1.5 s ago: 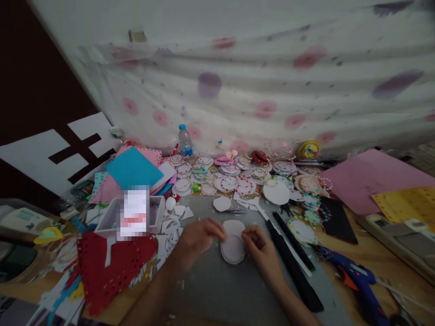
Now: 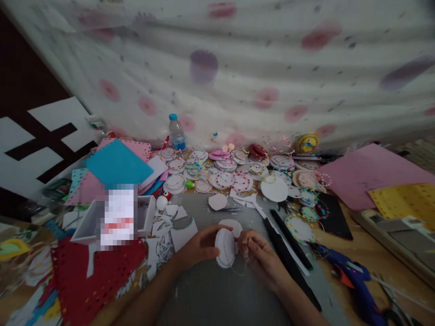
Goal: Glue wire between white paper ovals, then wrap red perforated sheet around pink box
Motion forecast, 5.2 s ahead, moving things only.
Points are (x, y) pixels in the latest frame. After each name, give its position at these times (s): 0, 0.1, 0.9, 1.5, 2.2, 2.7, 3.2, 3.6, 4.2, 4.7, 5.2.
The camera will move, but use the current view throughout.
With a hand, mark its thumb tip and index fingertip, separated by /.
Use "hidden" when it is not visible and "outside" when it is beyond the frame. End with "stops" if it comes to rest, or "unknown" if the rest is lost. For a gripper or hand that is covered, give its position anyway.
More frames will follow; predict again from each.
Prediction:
white paper oval with wire: (225, 248) (223, 247) (226, 246) (224, 247) (223, 253) (222, 251) (222, 251) (222, 251) (222, 254) (219, 252) (215, 243)
left hand: (219, 253)/(232, 229) (217, 253)/(229, 228) (231, 270)/(226, 232) (232, 268)/(232, 231) (229, 264)/(233, 238) (227, 262)/(232, 234) (225, 262)/(232, 233) (225, 261)/(232, 231) (228, 270)/(233, 237) (226, 278)/(232, 238) (220, 258)/(225, 233)
right hand: (249, 239)/(244, 246) (246, 236)/(240, 239) (238, 262)/(234, 248) (232, 262)/(231, 262) (228, 261)/(226, 257) (228, 258)/(227, 262) (228, 258)/(226, 262) (228, 258)/(225, 261) (229, 263)/(226, 261) (238, 266)/(231, 253) (306, 246)/(298, 224)

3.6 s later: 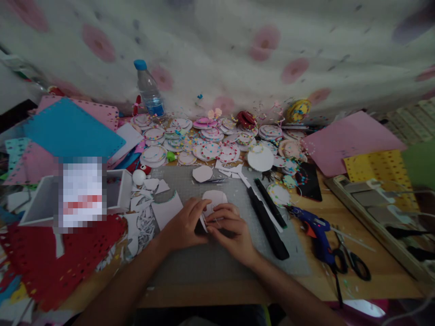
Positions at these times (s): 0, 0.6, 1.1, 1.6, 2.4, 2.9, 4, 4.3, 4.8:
white paper oval with wire: (203, 222) (203, 225) (200, 224) (196, 216) (195, 214) (196, 215) (195, 223) stops
left hand: (207, 229)/(214, 203) (209, 238)/(215, 208) (206, 247)/(213, 209) (200, 230)/(207, 205) (198, 229)/(207, 195) (201, 224)/(209, 199) (192, 223)/(203, 212) (192, 224)/(203, 213) (191, 220)/(201, 211)
right hand: (209, 228)/(206, 231) (210, 233)/(207, 231) (219, 235)/(212, 224) (291, 215)/(284, 192) (218, 213)/(216, 207) (214, 209)/(213, 208) (217, 210)/(214, 212) stops

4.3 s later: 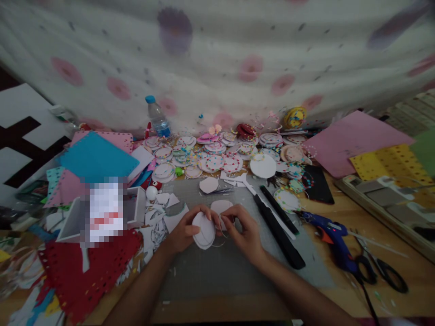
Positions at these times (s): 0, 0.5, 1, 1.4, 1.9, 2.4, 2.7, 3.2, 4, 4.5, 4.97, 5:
white paper oval with wire: (204, 231) (203, 231) (199, 223) (201, 222) (208, 221) (211, 226) (211, 227) (213, 237) stops
left hand: (202, 231)/(211, 221) (200, 227)/(209, 219) (196, 221)/(204, 206) (201, 228)/(209, 207) (211, 234)/(213, 212) (208, 233)/(207, 231) (210, 237)/(210, 233) (205, 218)/(213, 211) (213, 220)/(214, 219) stops
right hand: (225, 218)/(222, 221) (224, 218)/(222, 221) (223, 216)/(224, 219) (223, 216)/(221, 226) (228, 213)/(224, 221) (227, 214)/(222, 216) (227, 214)/(222, 217) (221, 220)/(216, 224) (217, 224)/(210, 227) stops

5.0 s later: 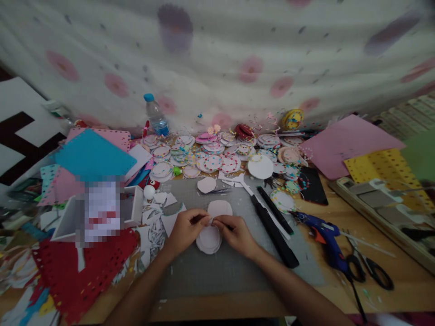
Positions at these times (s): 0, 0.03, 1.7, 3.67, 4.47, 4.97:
white paper oval with wire: (209, 238) (208, 239) (225, 279) (212, 298) (217, 325) (219, 325)
blue hot glue gun: (325, 231) (325, 231) (325, 231) (358, 231) (293, 262) (290, 268)
left hand: (211, 218)/(211, 221) (211, 218)/(211, 221) (229, 313)/(226, 251) (207, 280)/(235, 276) (208, 295)/(251, 314) (212, 290)/(249, 324)
right hand: (214, 222)/(207, 228) (214, 222)/(208, 227) (253, 240)/(238, 236) (337, 249)/(348, 250) (285, 277)/(289, 263) (284, 282)/(284, 264)

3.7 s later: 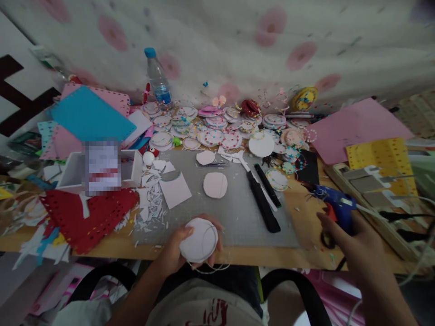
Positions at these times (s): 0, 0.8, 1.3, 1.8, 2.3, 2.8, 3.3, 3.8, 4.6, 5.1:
white paper oval with wire: (199, 240) (202, 254) stops
blue hot glue gun: (338, 202) (274, 218) (271, 222) (270, 222) (270, 222) (271, 223) (275, 224) (274, 225) stops
left hand: (197, 227)/(222, 228) (196, 232)/(231, 251) (200, 231)/(228, 259) (200, 234)/(230, 263) (199, 231)/(231, 260) (199, 231)/(233, 254) (198, 228)/(230, 255) (199, 225)/(230, 260) (201, 224)/(229, 263) (203, 224)/(231, 258)
right hand: (316, 217)/(325, 219) (265, 230)/(270, 220) (263, 234)/(266, 220) (266, 233)/(267, 222) (267, 233)/(267, 223) (269, 233)/(269, 225) (272, 235)/(273, 227) (270, 234)/(272, 227) (270, 235)/(267, 223) (270, 235)/(269, 224)

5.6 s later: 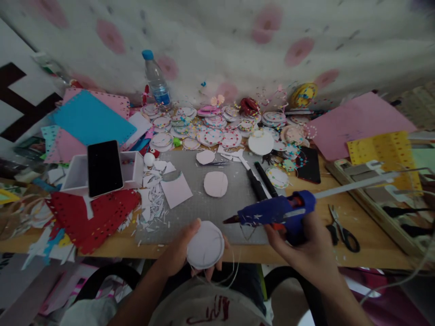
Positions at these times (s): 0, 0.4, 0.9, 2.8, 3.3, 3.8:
white paper oval with wire: (205, 245) (198, 227) (206, 227) (206, 252) (206, 250) (208, 257)
blue hot glue gun: (282, 211) (302, 190) hidden (300, 205) stops
left hand: (201, 216)/(230, 246) (192, 208)/(219, 214) (208, 256)/(205, 206) (211, 313)/(196, 224) (208, 298)/(195, 225) (209, 309)/(198, 229)
right hand: (266, 223)/(276, 214) (289, 200)/(298, 208) unknown

